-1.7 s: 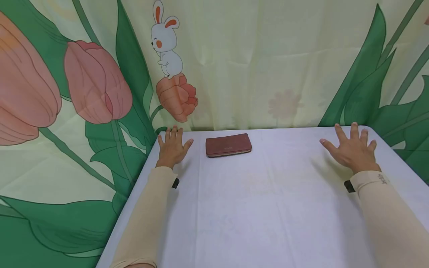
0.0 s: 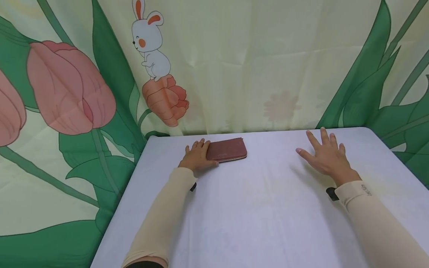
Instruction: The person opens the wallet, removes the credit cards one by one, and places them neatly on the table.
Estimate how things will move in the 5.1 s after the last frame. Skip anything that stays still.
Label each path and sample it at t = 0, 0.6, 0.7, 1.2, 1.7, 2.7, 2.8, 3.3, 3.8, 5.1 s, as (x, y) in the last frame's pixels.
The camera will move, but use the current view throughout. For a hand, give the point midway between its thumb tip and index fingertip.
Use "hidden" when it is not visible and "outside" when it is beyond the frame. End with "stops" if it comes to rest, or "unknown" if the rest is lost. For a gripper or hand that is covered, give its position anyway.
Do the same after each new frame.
maroon zip-around wallet: (225, 150) (226, 151) (226, 151) (227, 152) (230, 157) (242, 172) (244, 175) (254, 186) (260, 188) (264, 197)
left hand: (216, 153) (219, 154) (219, 154) (220, 156) (223, 160) (233, 174) (235, 175) (244, 185) (248, 188) (246, 197)

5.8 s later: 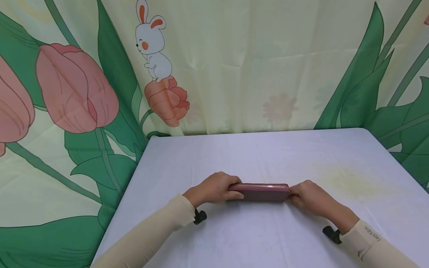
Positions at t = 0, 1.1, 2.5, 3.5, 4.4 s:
right hand: (290, 200) (293, 194) (290, 184) (265, 183) (246, 186)

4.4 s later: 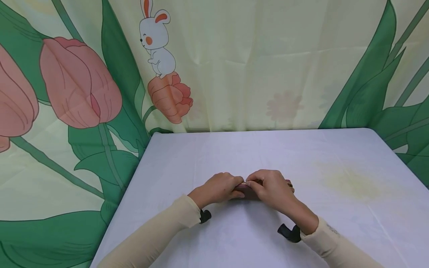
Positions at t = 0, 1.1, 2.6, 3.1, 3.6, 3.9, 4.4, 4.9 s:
left hand: (242, 195) (246, 182) (229, 190) (230, 191) (229, 191) (231, 174) (243, 180) (245, 185)
right hand: (249, 186) (258, 183) (267, 181) (267, 180) (268, 181) (268, 181) (268, 181) (265, 179)

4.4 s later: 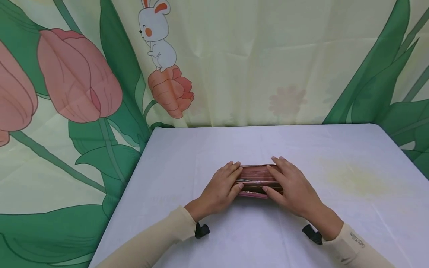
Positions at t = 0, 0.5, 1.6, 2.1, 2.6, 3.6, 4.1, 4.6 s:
maroon zip-around wallet: (257, 182) (257, 184) (258, 187) (258, 188) (259, 190) stops
red credit card: hidden hidden hidden hidden hidden (291, 133) (304, 130) (308, 137)
right hand: (270, 178) (267, 176) (269, 179) (264, 179) (265, 176) (309, 134) (319, 131) (322, 139)

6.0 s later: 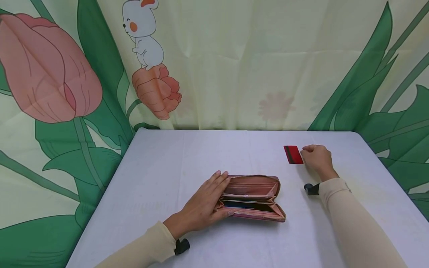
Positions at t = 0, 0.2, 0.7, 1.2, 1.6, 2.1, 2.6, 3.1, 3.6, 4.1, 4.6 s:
right hand: (307, 150) (305, 147) (294, 146) (273, 152) (261, 162) (254, 173) (249, 194) (253, 205) (250, 202) (247, 201) (251, 199)

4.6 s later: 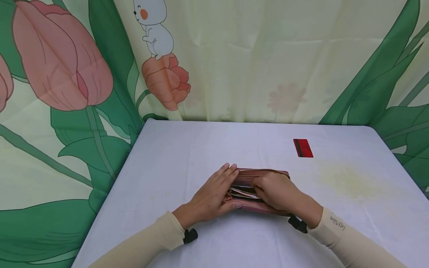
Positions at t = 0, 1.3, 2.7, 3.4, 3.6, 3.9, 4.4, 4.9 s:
blue credit card: hidden (260, 177) (314, 140) (329, 136) (330, 138) (331, 142) (328, 146) (327, 149)
right hand: (259, 192) (272, 174) (334, 137) (345, 137) (347, 140) (347, 144) (343, 150) (346, 150)

